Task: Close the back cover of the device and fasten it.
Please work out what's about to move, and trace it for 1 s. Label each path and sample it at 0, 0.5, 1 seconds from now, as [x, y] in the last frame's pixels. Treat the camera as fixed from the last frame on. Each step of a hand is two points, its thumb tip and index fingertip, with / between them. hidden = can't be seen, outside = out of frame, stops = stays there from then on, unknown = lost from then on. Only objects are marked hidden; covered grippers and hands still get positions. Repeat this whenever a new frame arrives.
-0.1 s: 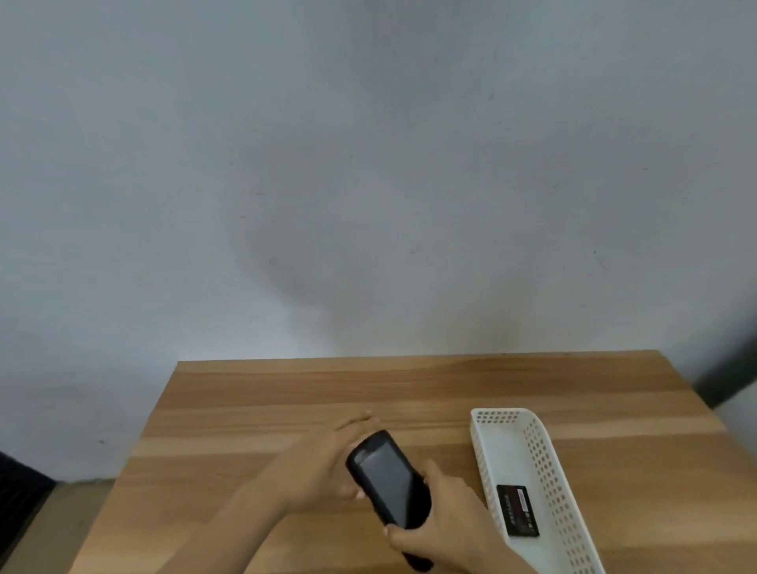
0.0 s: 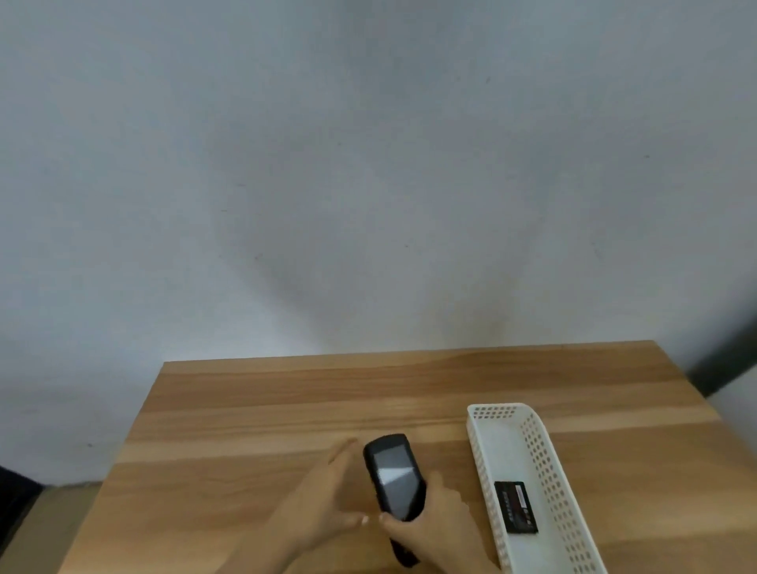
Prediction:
left hand: [372, 518]/[368, 429] [395, 567]/[374, 486] [390, 535]/[373, 472]
right hand: [375, 515]/[410, 479] [375, 515]/[417, 506] [382, 505]/[419, 495]

